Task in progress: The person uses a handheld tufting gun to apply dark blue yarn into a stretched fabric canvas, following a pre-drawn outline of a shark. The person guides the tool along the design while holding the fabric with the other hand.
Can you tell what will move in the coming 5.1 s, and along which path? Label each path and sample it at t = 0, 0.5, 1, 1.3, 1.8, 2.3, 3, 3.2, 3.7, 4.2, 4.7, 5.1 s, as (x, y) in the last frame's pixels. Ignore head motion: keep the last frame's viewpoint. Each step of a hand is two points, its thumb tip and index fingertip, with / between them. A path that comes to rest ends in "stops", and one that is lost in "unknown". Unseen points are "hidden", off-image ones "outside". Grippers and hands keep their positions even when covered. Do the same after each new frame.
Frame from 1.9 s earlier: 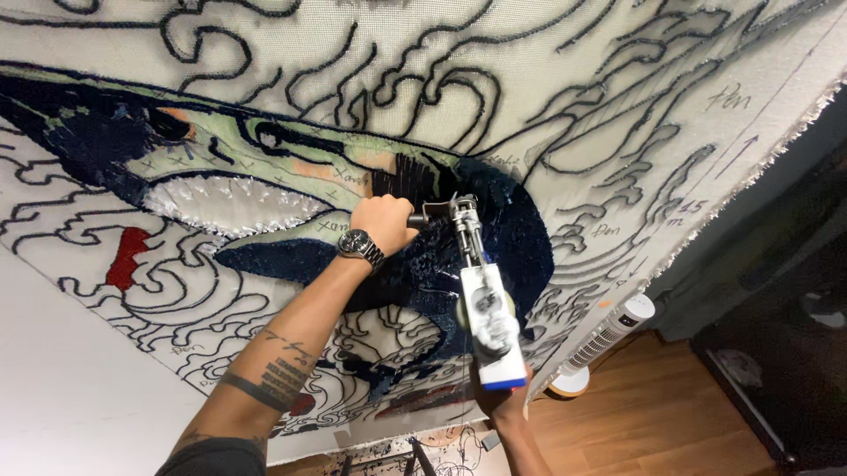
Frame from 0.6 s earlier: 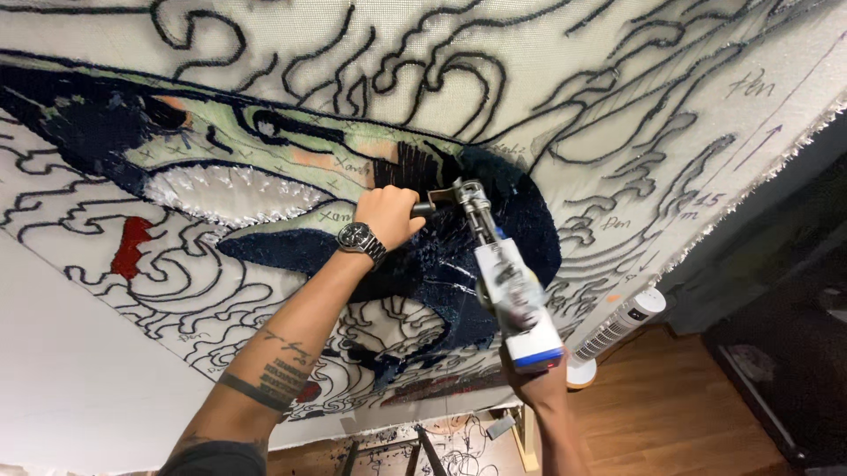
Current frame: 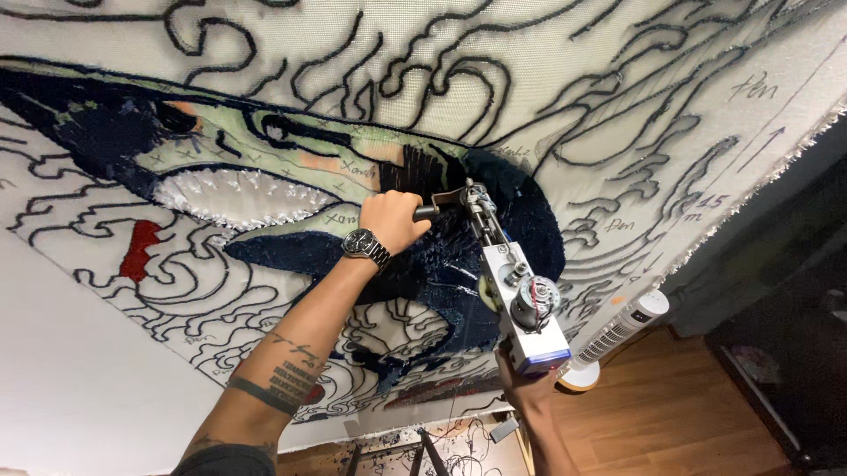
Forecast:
silver and blue tufting gun: (519, 294) (527, 289) (519, 288) (518, 287) (524, 285) (529, 284) (535, 280) (535, 277) (539, 273) (541, 270) (537, 262) (537, 261)
left hand: (428, 222)/(414, 217) (432, 221)/(421, 217) (434, 225)/(423, 218) (434, 223)/(420, 216) (433, 219)/(422, 211) (436, 222)/(428, 217) (441, 226)/(434, 229) (442, 226)/(433, 226) (445, 225)/(433, 225) (442, 223)/(432, 219) stops
right hand: (497, 352)/(510, 341) (504, 345)/(510, 347) (519, 346)/(519, 337) (513, 347)/(517, 338) (517, 344)/(522, 337) (532, 339)/(547, 353) (568, 340)/(559, 307) (562, 337)/(560, 299) (549, 325)/(565, 318) stops

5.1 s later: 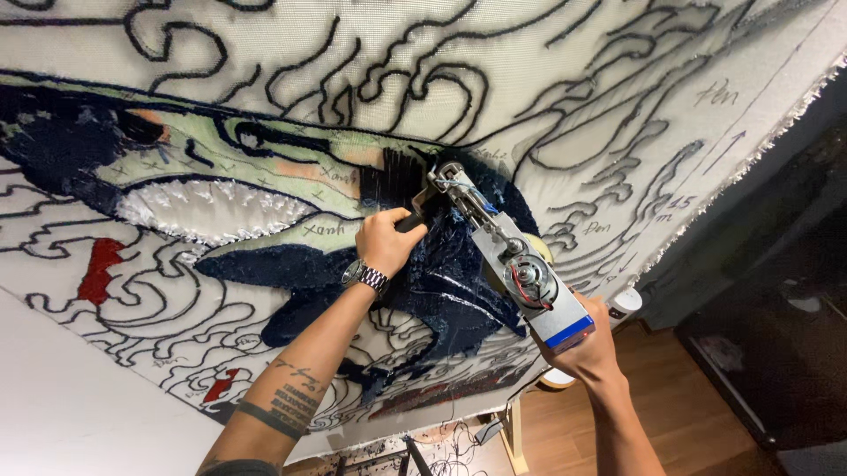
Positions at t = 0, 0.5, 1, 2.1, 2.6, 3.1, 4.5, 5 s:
silver and blue tufting gun: (523, 267) (522, 270) (520, 283) (545, 276) (602, 322) (596, 320) (523, 276) (535, 269)
left hand: (426, 227)/(413, 224) (423, 227)/(412, 226) (418, 226)/(410, 226) (455, 225)/(437, 235) (522, 272)/(505, 275) (509, 282)/(501, 289) (454, 226)/(426, 241) (467, 225)/(433, 233)
right hand: (542, 328)/(556, 326) (528, 338)/(534, 335) (489, 348)/(477, 326) (521, 350)/(521, 355) (586, 404)/(568, 367) (587, 409)/(573, 382) (492, 346)/(487, 326) (506, 342)/(496, 322)

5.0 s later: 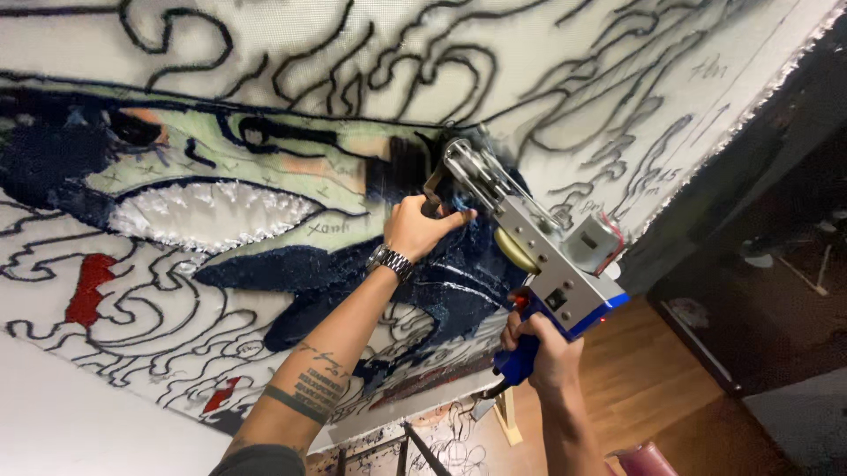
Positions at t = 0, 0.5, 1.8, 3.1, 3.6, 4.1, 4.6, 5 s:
silver and blue tufting gun: (544, 253) (564, 263) (594, 280) (556, 250) (566, 259) (625, 295) (620, 301) (599, 282)
left hand: (474, 213)/(438, 224) (494, 231)/(493, 223) (503, 257)/(501, 258) (484, 217)/(473, 216) (493, 224)/(493, 219) (531, 260)/(533, 243) (521, 272)/(520, 270) (506, 261)/(505, 257)
right hand: (521, 326)/(509, 307) (550, 341)/(536, 305) (589, 364)/(568, 335) (537, 326)/(534, 311) (557, 331)/(545, 297) (618, 380)/(605, 354) (616, 384)/(601, 358) (594, 365)/(575, 335)

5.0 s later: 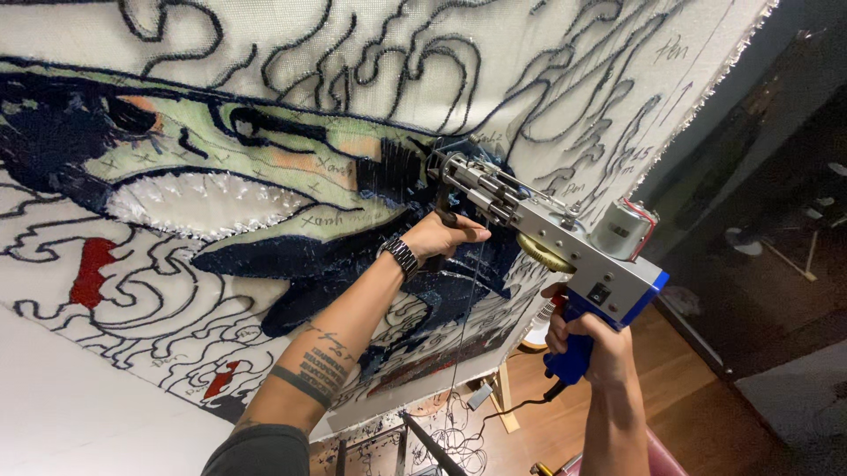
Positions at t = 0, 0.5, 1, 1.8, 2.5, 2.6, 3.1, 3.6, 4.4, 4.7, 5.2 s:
silver and blue tufting gun: (572, 251) (541, 233) (515, 223) (529, 220) (551, 223) (568, 228) (618, 263) (584, 239) (525, 230) (525, 226) (534, 219)
left hand: (486, 236)/(487, 233) (473, 215)/(470, 211) (462, 202)/(459, 199) (463, 196)/(460, 193) (477, 199)/(479, 198) (488, 207)/(487, 207) (520, 239)/(519, 234) (494, 223)/(492, 223) (463, 200)/(460, 198) (464, 201)/(455, 203) (469, 191)/(464, 188)
right hand: (566, 326)/(549, 300) (528, 300)/(526, 285) (526, 291)/(532, 283) (522, 288)/(510, 269) (551, 294)/(533, 263) (569, 303)/(552, 275) (627, 338)/(599, 305) (585, 312)/(568, 287) (521, 302)/(520, 278) (518, 294)/(497, 271) (526, 286)/(513, 268)

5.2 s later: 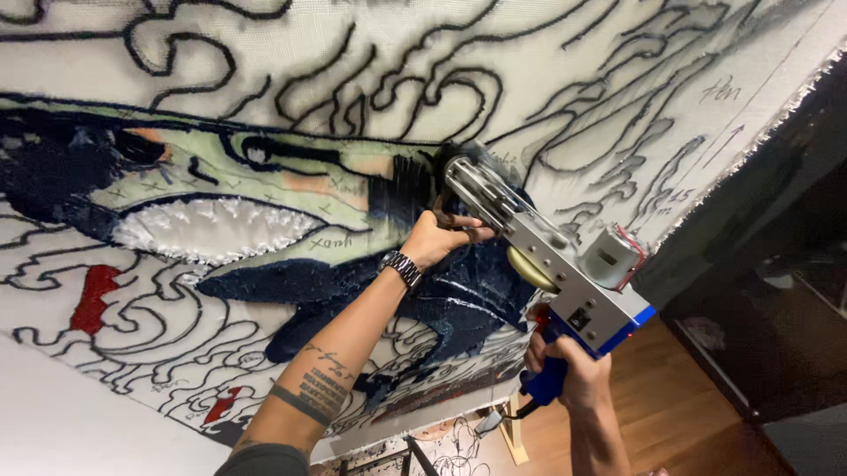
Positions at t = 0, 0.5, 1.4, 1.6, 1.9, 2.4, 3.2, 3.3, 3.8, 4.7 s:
silver and blue tufting gun: (555, 270) (570, 275) (617, 308) (604, 292) (582, 281) (538, 278) (554, 269) (556, 269) (593, 284) (609, 292)
left hand: (484, 234)/(479, 228) (494, 239)/(493, 231) (513, 280)/(512, 275) (504, 272)/(503, 268) (496, 256)/(490, 253) (476, 244)/(469, 238) (486, 232)/(476, 226) (488, 230)/(479, 226) (506, 250)/(503, 248) (507, 271)/(503, 269)
right hand: (543, 345)/(529, 322) (561, 351)/(543, 314) (620, 399)/(595, 368) (606, 380)/(595, 347) (577, 365)/(552, 331) (534, 355)/(536, 332) (544, 349)/(531, 327) (547, 346)/(541, 328) (590, 368)/(572, 337) (614, 379)/(598, 348)

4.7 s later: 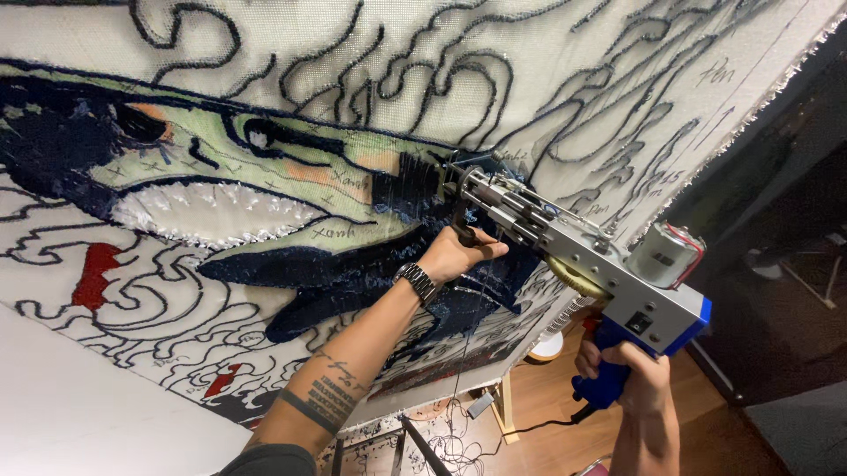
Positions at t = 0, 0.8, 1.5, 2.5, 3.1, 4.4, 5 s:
silver and blue tufting gun: (605, 270) (546, 256) (555, 246) (626, 284) (618, 282) (551, 252) (563, 240)
left hand: (505, 249)/(502, 248) (466, 213)/(462, 219) (485, 210)/(471, 209) (514, 252)/(518, 251) (507, 260)/(504, 258) (480, 219)/(476, 214) (486, 209)/(481, 202)
right hand: (606, 353)/(592, 324) (531, 326)/(534, 316) (543, 323)/(523, 299) (621, 377)/(600, 344) (619, 374)/(615, 342) (539, 329)/(529, 299) (550, 318)/(535, 292)

